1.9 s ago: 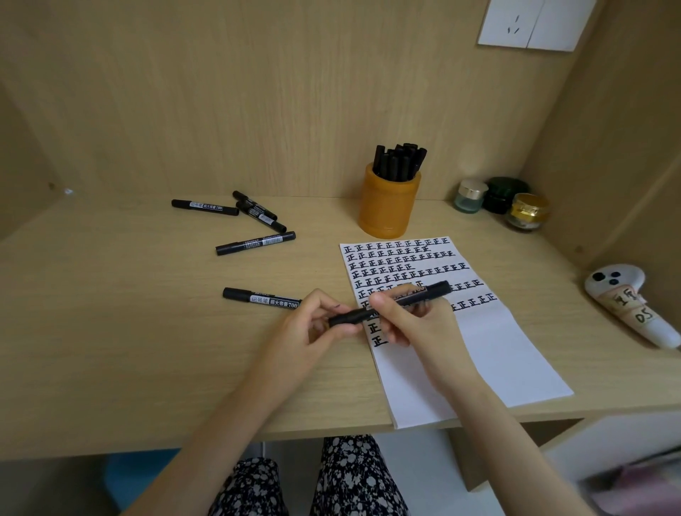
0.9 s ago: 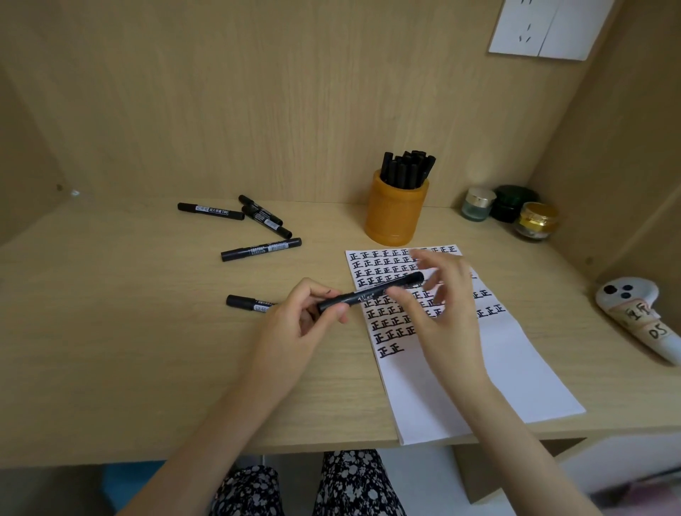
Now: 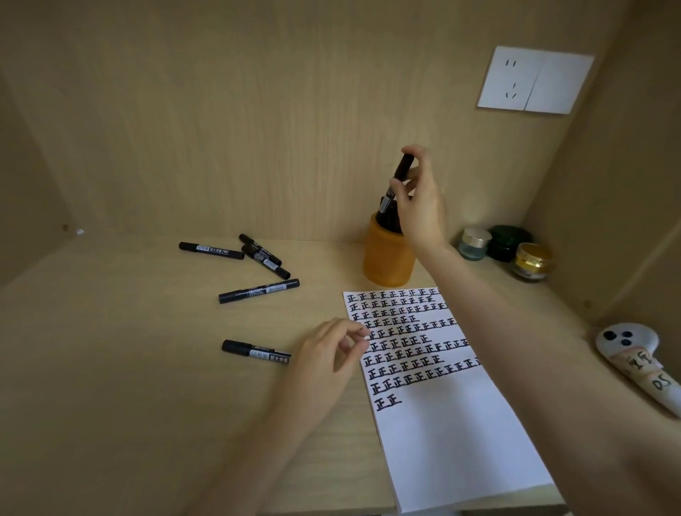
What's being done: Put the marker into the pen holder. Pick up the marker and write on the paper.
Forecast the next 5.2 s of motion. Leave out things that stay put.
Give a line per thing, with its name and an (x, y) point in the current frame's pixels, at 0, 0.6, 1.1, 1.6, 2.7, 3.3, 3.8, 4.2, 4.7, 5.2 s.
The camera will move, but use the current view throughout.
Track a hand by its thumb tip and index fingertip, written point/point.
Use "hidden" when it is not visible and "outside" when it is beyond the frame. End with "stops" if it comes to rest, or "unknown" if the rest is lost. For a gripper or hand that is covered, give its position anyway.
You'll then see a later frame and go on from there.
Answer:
black marker: (397, 183) (387, 194) (384, 206) (384, 212) hidden hidden hidden hidden hidden hidden
black marker: (259, 352) (259, 352) (259, 352) (259, 352) (338, 328) (387, 340) (457, 342) (459, 365) (453, 373) (453, 373)
left hand: (368, 343)/(373, 330) (361, 345)/(368, 333) (359, 347)/(367, 333) (351, 343)/(362, 332) (328, 336)/(334, 326) (376, 353)/(382, 373) (394, 394)/(388, 380) (396, 442)/(390, 425) (396, 442)/(389, 419) (397, 442)/(389, 420)
right hand: (397, 179)/(405, 149) (391, 188)/(390, 160) (387, 192)/(386, 178) (383, 220)/(385, 197) (347, 329)/(346, 318) (378, 337)/(376, 343) (446, 322)/(442, 335) (418, 349)/(434, 375) (419, 361)/(432, 381) (422, 361)/(434, 378)

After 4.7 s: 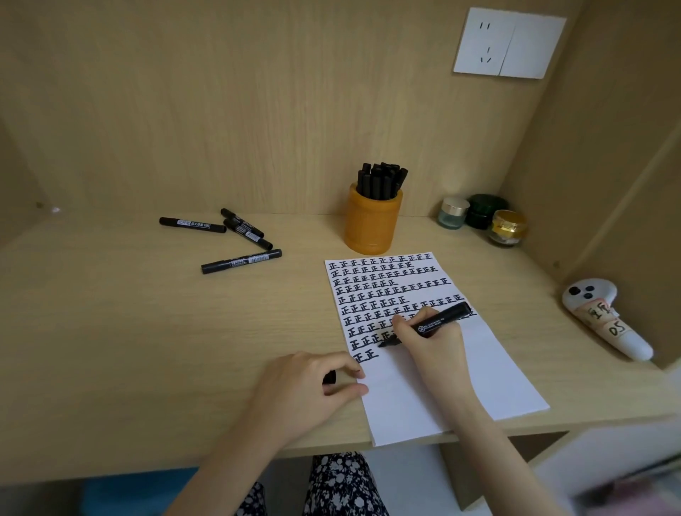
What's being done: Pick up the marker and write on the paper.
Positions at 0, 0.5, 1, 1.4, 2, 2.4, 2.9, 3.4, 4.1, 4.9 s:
black marker: (426, 326) (425, 325) (425, 326) (426, 326) (424, 327) (425, 327) (432, 326) (439, 324) (397, 326) (380, 314)
left hand: (372, 386)/(367, 370) (372, 387)/(367, 370) (371, 387)/(365, 373) (372, 386)/(368, 372) (373, 386)/(368, 370) (371, 385)/(366, 372) (370, 385)/(367, 373) (365, 374)/(367, 361) (355, 360)/(345, 337) (355, 344)/(356, 327)
right hand: (395, 317)/(406, 334) (398, 317)/(409, 331) (398, 324)/(409, 336) (399, 320)/(408, 336) (395, 324)/(405, 337) (397, 324)/(407, 337) (404, 324)/(416, 337) (408, 308)/(418, 328) (386, 302)/(411, 328) (356, 314)/(360, 320)

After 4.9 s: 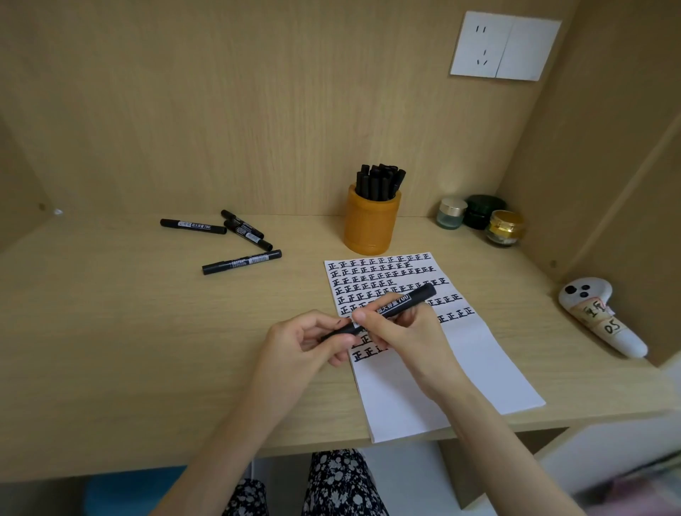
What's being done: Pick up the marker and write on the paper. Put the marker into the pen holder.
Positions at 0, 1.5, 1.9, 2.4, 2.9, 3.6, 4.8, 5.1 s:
black marker: (378, 313) (396, 139) (387, 128) (370, 151) (368, 165) (365, 181) hidden hidden
left hand: (354, 342)/(354, 326) (346, 186)/(348, 172) (361, 186)/(352, 164) (363, 185)/(358, 168) (361, 185)/(355, 169) (359, 190)/(350, 164) (279, 244)/(285, 227) (231, 272)/(219, 253)
right hand: (354, 313)/(359, 319) (389, 143)/(415, 101) (385, 125)/(400, 90) (369, 147)/(371, 121) (371, 149)/(366, 147) (392, 144)/(385, 133) (374, 216)/(358, 210) (356, 243)/(339, 244)

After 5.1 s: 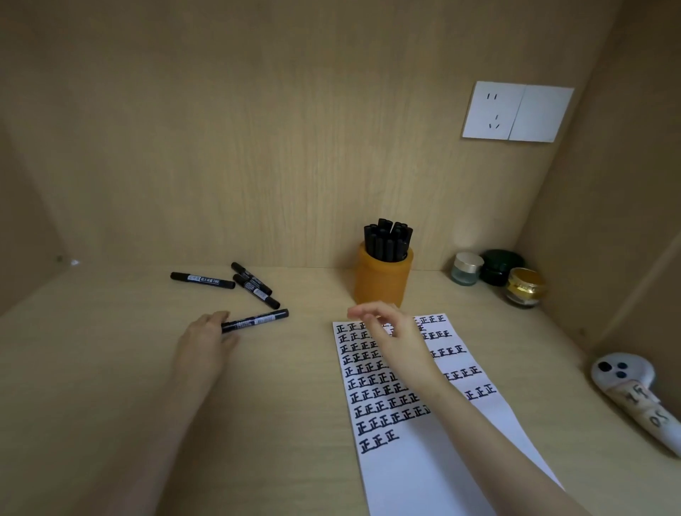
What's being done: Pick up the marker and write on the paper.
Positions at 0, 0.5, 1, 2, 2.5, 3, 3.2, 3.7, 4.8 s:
black marker: (248, 322) (299, 339) (366, 394) (451, 411) stops
left hand: (235, 333)/(225, 312) (272, 351)/(275, 340) (353, 407)/(353, 409) (388, 504)/(385, 498) (388, 502)/(383, 493) stops
right hand: (365, 312)/(347, 313) (337, 347)/(335, 337) (357, 373)/(358, 417) (425, 391)/(424, 414) (418, 395)/(431, 421) (414, 396)/(426, 420) (420, 396)/(432, 423) (419, 403)/(437, 425) (419, 405)/(435, 427)

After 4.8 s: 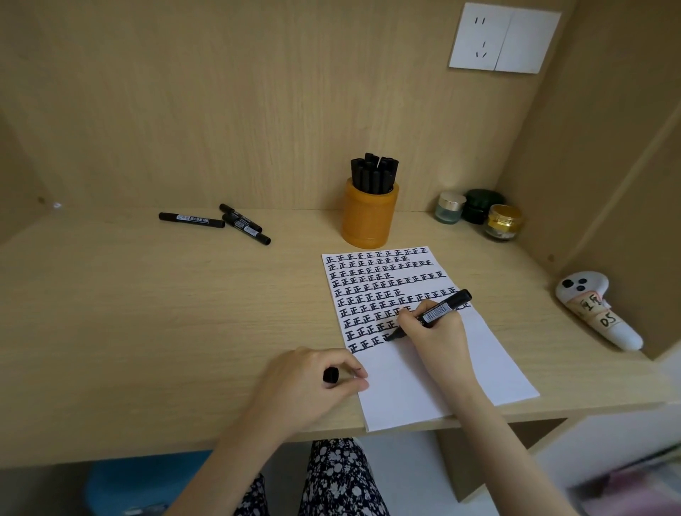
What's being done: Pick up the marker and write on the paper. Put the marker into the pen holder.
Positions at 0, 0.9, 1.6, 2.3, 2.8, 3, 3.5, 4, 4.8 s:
black marker: (429, 315) (436, 314) (437, 306) (376, 320) (367, 319) (365, 310) (357, 249) (412, 116) (389, 116)
left hand: (373, 382)/(369, 376) (373, 382)/(369, 374) (352, 350)/(345, 323) (352, 352)/(343, 334) (346, 347)/(342, 330) (344, 335)/(341, 317) (363, 248)/(357, 241) (349, 198)/(354, 183) (366, 176)/(365, 152)
right hand: (402, 314)/(416, 332) (411, 315)/(426, 330) (408, 287)/(424, 314) (357, 315)/(363, 330) (349, 317)/(349, 325) (352, 302)/(358, 322) (354, 258)/(351, 246) (411, 110)/(438, 76) (386, 112)/(398, 78)

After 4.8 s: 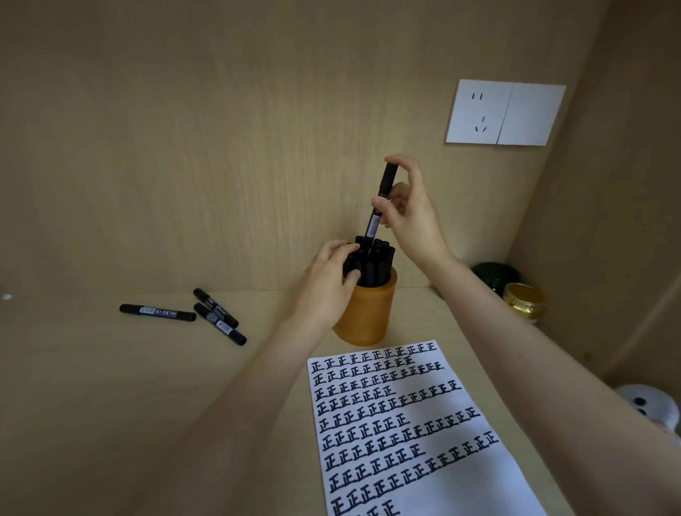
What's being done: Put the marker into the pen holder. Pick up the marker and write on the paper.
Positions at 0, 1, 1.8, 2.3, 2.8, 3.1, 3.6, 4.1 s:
black marker: (380, 204) (374, 229) (369, 257) hidden hidden hidden hidden hidden
black marker: (220, 323) (220, 323) (220, 323) (220, 323) (226, 343) (262, 359) (316, 392) (354, 450)
left hand: (357, 267)/(355, 238) (361, 266)/(356, 236) (351, 267)/(345, 235) (212, 334)/(240, 312) (243, 353)/(250, 342) (286, 365)/(289, 352) (308, 410)/(307, 395) (347, 469)/(348, 491)
right hand: (377, 197)/(389, 161) (376, 217)/(371, 207) (396, 228)/(380, 224) (349, 292)/(331, 292) (325, 349)/(308, 354) (303, 364)/(304, 350) (341, 373)/(328, 375) (344, 436)/(349, 465)

